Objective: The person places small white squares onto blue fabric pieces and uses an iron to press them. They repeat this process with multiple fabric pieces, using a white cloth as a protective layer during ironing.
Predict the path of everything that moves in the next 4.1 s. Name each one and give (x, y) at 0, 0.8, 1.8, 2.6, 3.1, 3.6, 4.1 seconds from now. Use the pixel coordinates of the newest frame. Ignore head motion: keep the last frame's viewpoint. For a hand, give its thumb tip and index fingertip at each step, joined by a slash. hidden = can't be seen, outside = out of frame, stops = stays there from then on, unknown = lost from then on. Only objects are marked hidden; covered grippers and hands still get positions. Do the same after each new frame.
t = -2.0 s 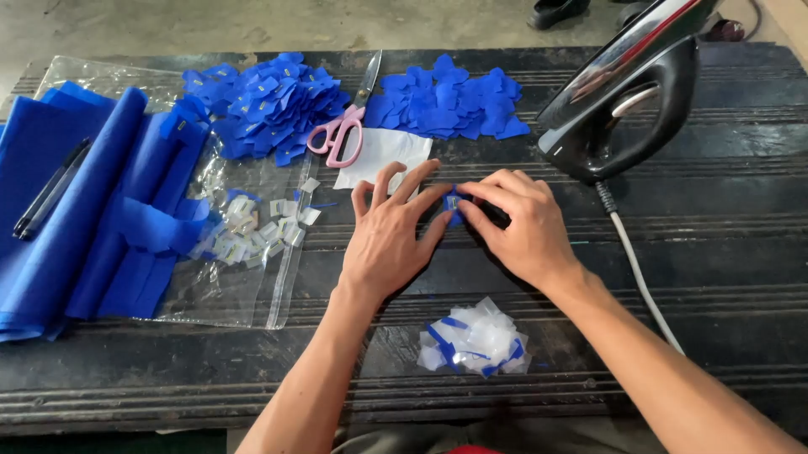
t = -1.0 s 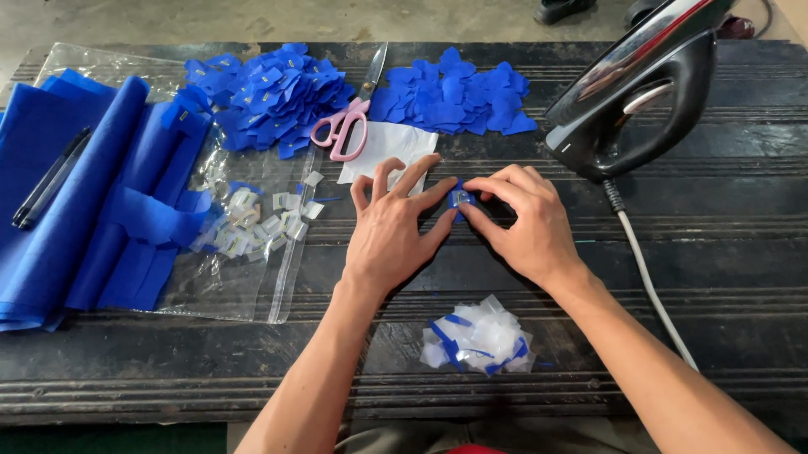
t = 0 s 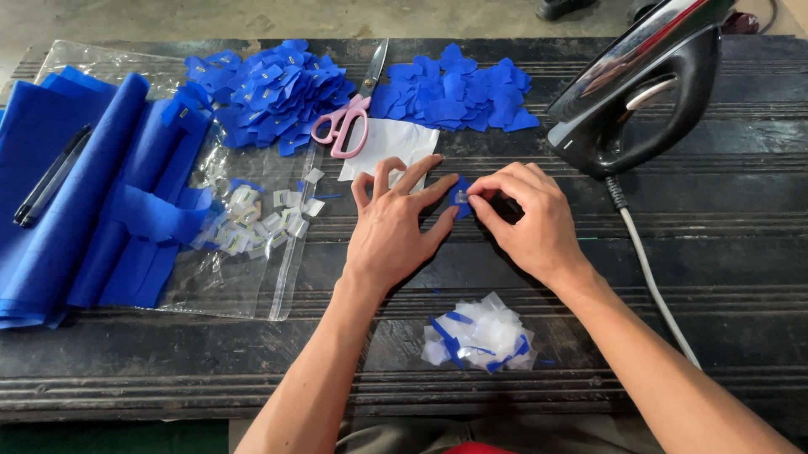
blue fabric piece: (461, 198) (462, 197) (460, 196) (459, 193) (459, 193) (373, 128) hidden
translucent backing film square: (463, 197) (476, 287) hidden hidden hidden hidden hidden
left hand: (450, 214)/(455, 181) (450, 210)/(452, 184) (447, 207)/(455, 179) (442, 201)/(436, 152) (444, 199)/(438, 158) (358, 136)/(359, 133) (245, 82)/(261, 80)
right hand: (468, 196)/(469, 192) (483, 280)/(484, 272) (464, 192)/(464, 163) (455, 207)/(464, 173) (457, 202)/(464, 173) (483, 175)/(472, 165) (483, 182)/(473, 175)

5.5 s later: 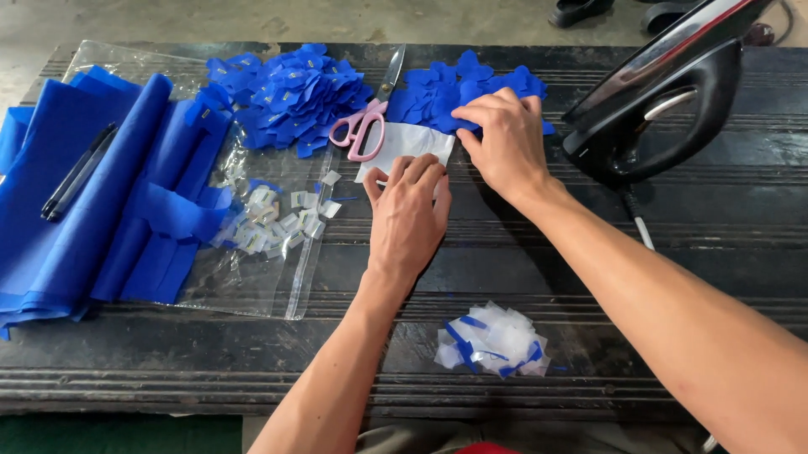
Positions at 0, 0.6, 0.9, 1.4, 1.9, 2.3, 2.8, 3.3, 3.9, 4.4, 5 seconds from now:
blue fabric piece: (462, 124) (480, 194) (476, 203) (474, 201) (473, 201) (474, 203) (473, 202) stops
small white label square: hidden hidden hidden hidden hidden (348, 197) (348, 200) (426, 194) (477, 207) stops
left hand: (441, 180)/(443, 176) (434, 186)/(444, 175) (433, 190)/(444, 175) (397, 195)/(400, 181) (339, 209)/(332, 207) (352, 197)/(350, 197) (344, 200)/(347, 195) (425, 186)/(429, 172) (473, 201)/(471, 179) (468, 203)/(466, 181) (467, 206)/(463, 184)
right hand: (460, 132)/(455, 115) (463, 203)/(480, 192) (483, 209)/(484, 200) (484, 208)/(481, 193) (484, 208)/(479, 194) (485, 209)/(480, 195) (486, 207)/(481, 196) (479, 209)/(478, 198) (486, 203)/(487, 200) (479, 208)/(486, 199) (476, 213)/(482, 207)

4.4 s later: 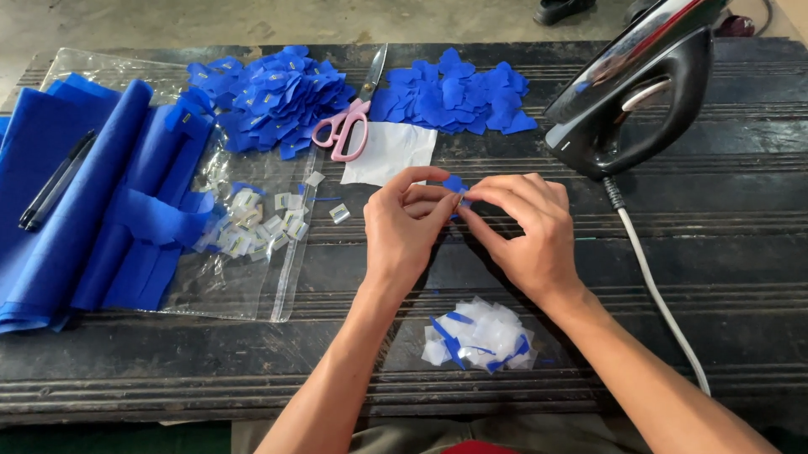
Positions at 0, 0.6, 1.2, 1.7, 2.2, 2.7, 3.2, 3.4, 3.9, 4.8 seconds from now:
right hand: (460, 203)/(465, 194) (457, 208)/(462, 202) (459, 201)/(458, 198) (455, 204)/(453, 187) (454, 201)/(454, 186) (454, 201)/(452, 181) stops

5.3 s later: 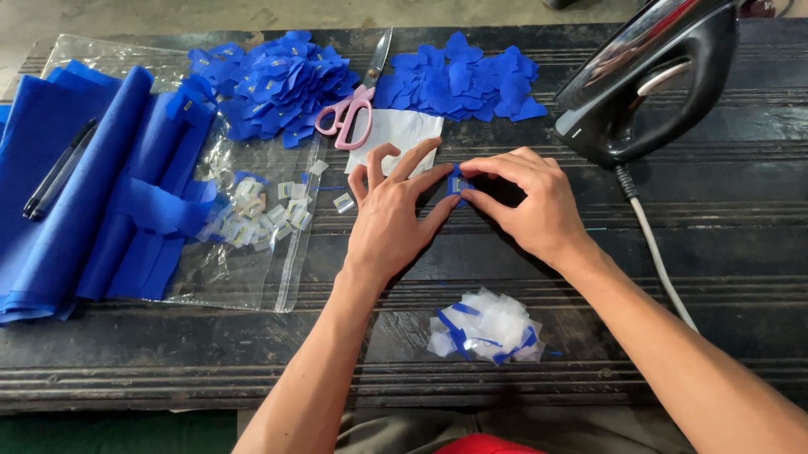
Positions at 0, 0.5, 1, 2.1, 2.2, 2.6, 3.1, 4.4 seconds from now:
white cloth: (395, 139) (395, 139) (396, 141) (452, 174) (454, 177) (462, 179) (460, 190) (466, 191)
left hand: (455, 199)/(450, 170) (455, 199)/(450, 171) (416, 196)/(412, 145) (451, 188)/(443, 157) (411, 164)/(412, 154) (434, 186)/(428, 181) (434, 185)/(427, 179) (457, 205)/(449, 179)
right hand: (464, 191)/(462, 165) (469, 189)/(474, 155) (465, 193)/(467, 158) (501, 155)/(478, 162) (503, 154)/(483, 162) (511, 152)/(494, 165) (483, 193)/(487, 178) (577, 140)/(574, 136)

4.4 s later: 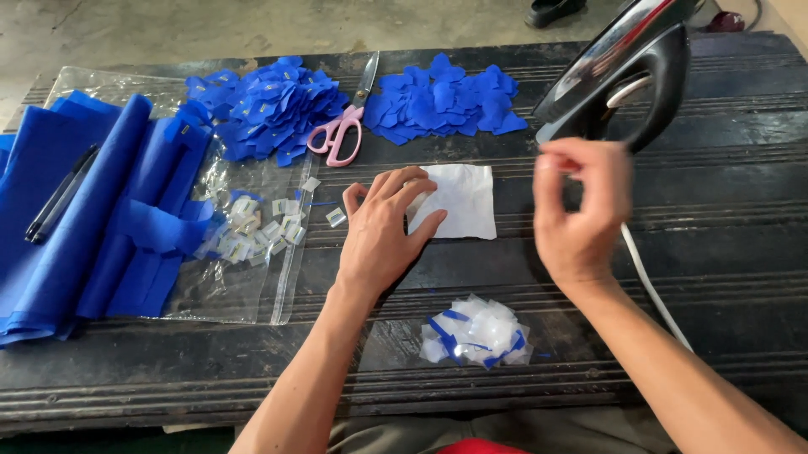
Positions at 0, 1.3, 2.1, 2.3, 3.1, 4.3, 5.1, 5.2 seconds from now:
black and chrome iron: (615, 78) (545, 173) (540, 203) (540, 203) (537, 198) (536, 202) (583, 76) (586, 76)
right hand: (548, 151)/(544, 147) (515, 123)/(579, 152) (518, 187)/(566, 168) (520, 190)/(566, 172) (516, 186)/(566, 165) (517, 191)/(561, 167) (624, 55)/(645, 84) (629, 59)/(625, 78)

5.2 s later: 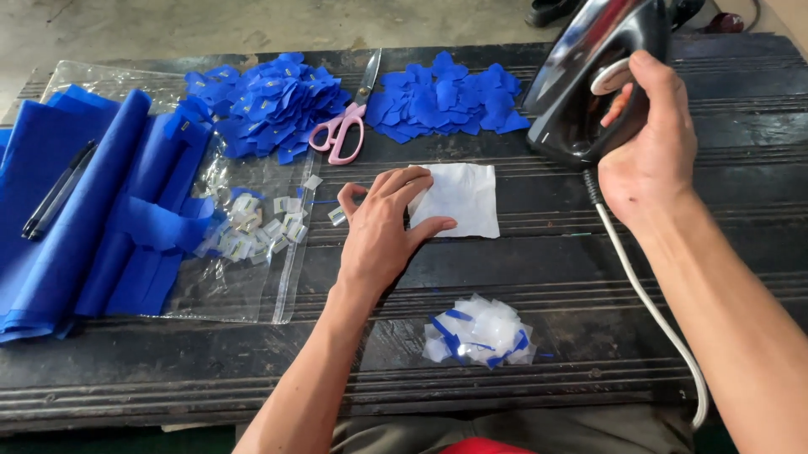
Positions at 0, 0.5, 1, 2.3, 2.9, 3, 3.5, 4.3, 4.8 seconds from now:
white cloth: (453, 201) (452, 200) (451, 199) (448, 188) (448, 186) (446, 181) (443, 169) (440, 167) (398, 161)
black and chrome iron: (593, 76) (604, 84) (615, 72) stops
left hand: (454, 222)/(432, 184) (455, 221)/(436, 188) (456, 220)/(445, 207) (447, 212)/(445, 212) (448, 215)/(440, 215) (448, 210)/(443, 212) (434, 187)/(432, 188) (429, 184)/(427, 183) (430, 188)/(398, 168)
right hand: (638, 59)/(634, 78) (649, 77)/(650, 93) (637, 102)/(658, 138) (492, 194)/(492, 189) (490, 189)/(491, 186) (489, 187)/(491, 183) (482, 198)/(472, 193) (464, 203)/(452, 193) (465, 206)/(451, 196)

